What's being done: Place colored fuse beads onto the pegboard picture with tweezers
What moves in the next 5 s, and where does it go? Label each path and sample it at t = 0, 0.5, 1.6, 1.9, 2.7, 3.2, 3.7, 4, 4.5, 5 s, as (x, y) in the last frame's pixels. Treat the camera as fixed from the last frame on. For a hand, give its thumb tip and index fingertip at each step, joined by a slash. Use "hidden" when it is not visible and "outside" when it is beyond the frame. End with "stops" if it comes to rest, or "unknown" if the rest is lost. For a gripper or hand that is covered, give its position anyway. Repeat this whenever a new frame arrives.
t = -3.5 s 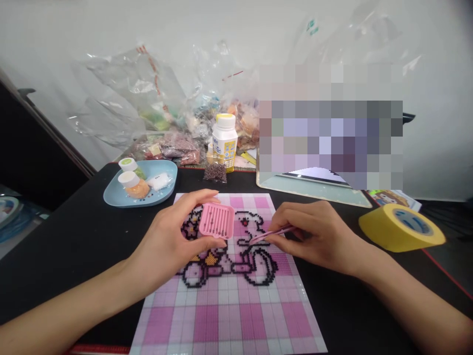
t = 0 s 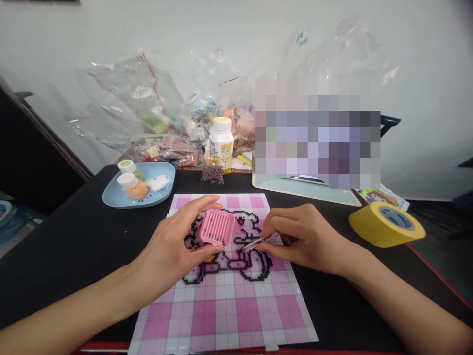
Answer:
pink tweezers: (262, 241) (252, 236) (263, 239) (262, 241) (261, 241) (252, 235) (249, 236) (250, 235) (257, 230) (264, 239)
left hand: (222, 240)/(219, 199) (226, 251)/(221, 203) (224, 243)/(219, 200) (223, 243)/(218, 199) (222, 239)/(219, 202) (223, 244)/(220, 202) (224, 246)/(221, 203) (224, 245)/(221, 203) (223, 244)/(220, 202) (222, 241)/(219, 203)
right hand: (259, 246)/(264, 242) (254, 240)/(249, 236) (261, 245)/(266, 242) (259, 247)/(265, 244) (260, 245)/(263, 242) (254, 239)/(248, 235) (252, 240)/(246, 235) (253, 239)/(248, 235) (258, 234)/(256, 233) (261, 246)/(264, 244)

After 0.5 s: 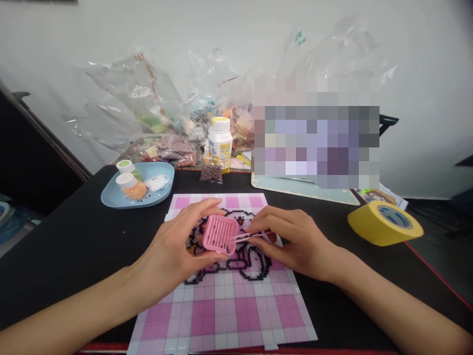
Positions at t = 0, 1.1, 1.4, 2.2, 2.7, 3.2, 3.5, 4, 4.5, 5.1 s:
pink tweezers: (251, 236) (262, 239) (261, 240) (260, 241) (251, 234) (248, 235) (249, 235) (256, 230) (263, 238) (262, 239)
left hand: (225, 251)/(219, 203) (223, 243)/(218, 200) (222, 243)/(217, 199) (221, 239)/(218, 202) (222, 244)/(219, 202) (223, 246)/(219, 203) (223, 245)/(219, 203) (222, 244)/(219, 202) stops
right hand: (253, 240)/(248, 236) (260, 244)/(265, 242) (258, 246)/(264, 244) (259, 244)/(262, 242) (253, 239)/(247, 235) (251, 240)/(245, 235) (252, 238)/(247, 235) (257, 234)/(255, 232) (260, 245)/(263, 243) (260, 246)/(264, 244)

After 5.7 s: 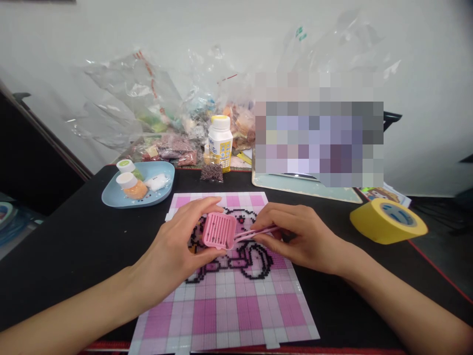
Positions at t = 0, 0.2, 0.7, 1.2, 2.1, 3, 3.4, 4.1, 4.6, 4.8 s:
right hand: (258, 239)/(253, 235) (255, 241)/(248, 236) (253, 240)/(245, 238) (255, 237)/(249, 235) (260, 246)/(263, 242) (259, 241)/(258, 237) (255, 240)/(248, 236) (252, 240)/(245, 236) (253, 239)/(246, 237) (257, 235)/(253, 232)

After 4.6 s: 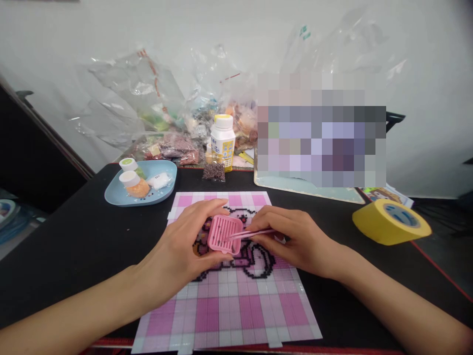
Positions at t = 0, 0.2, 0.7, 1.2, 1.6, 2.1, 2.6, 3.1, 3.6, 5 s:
pink tweezers: (252, 234) (258, 228) (266, 237) (266, 239) (266, 239) (267, 239) (266, 239) (266, 239) (261, 229) (266, 231)
left hand: (228, 253)/(226, 204) (228, 248)/(226, 202) (225, 244)/(223, 200) (225, 243)/(223, 200) unknown
right hand: (256, 238)/(249, 236) (260, 233)/(256, 231) (262, 244)/(269, 240) (262, 246)/(267, 243) (262, 247)/(266, 243) (263, 248)/(264, 243) (264, 249)/(265, 243) (263, 248)/(263, 243) (262, 235)/(252, 226) (266, 236)/(261, 233)

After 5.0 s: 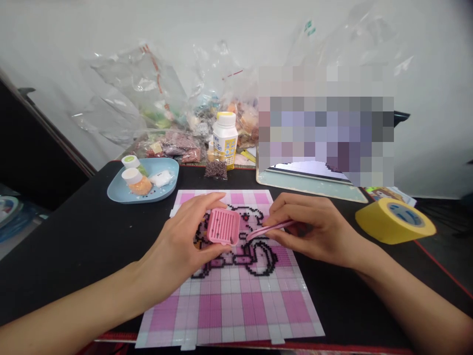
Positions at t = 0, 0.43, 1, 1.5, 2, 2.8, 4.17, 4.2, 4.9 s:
pink tweezers: (269, 229) (269, 237) (267, 238) (267, 237) (262, 232) (252, 232) (248, 233) (248, 233) (269, 234)
left hand: (226, 241)/(225, 199) (227, 240)/(226, 200) (226, 239)/(227, 200) (226, 240)/(227, 201) (227, 243)/(228, 203) (230, 251)/(230, 202) (230, 251)/(232, 202) (230, 251)/(231, 202) (228, 240)/(225, 196)
right hand: (269, 233)/(263, 230) (266, 243)/(265, 241) (264, 244)/(262, 243) (265, 245)/(262, 244) (264, 238)/(257, 233) (257, 236)/(243, 231) (255, 238)/(242, 232) (255, 237)/(242, 232) (266, 241)/(265, 239)

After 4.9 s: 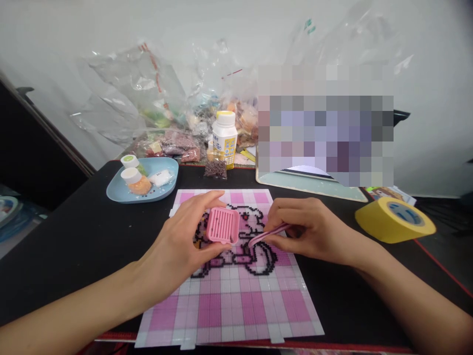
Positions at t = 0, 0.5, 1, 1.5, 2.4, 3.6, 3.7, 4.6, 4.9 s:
pink tweezers: (269, 234) (268, 236) (267, 236) (257, 232) (257, 231) (269, 231) (270, 232) (270, 235) (266, 230)
right hand: (266, 240)/(264, 238) (265, 244)/(263, 241) (265, 243)/(262, 240) (259, 238)/(250, 234) (261, 235)/(252, 232) (267, 235)/(263, 234) (269, 237)/(265, 236) (272, 237)/(266, 238) (267, 236)/(262, 232)

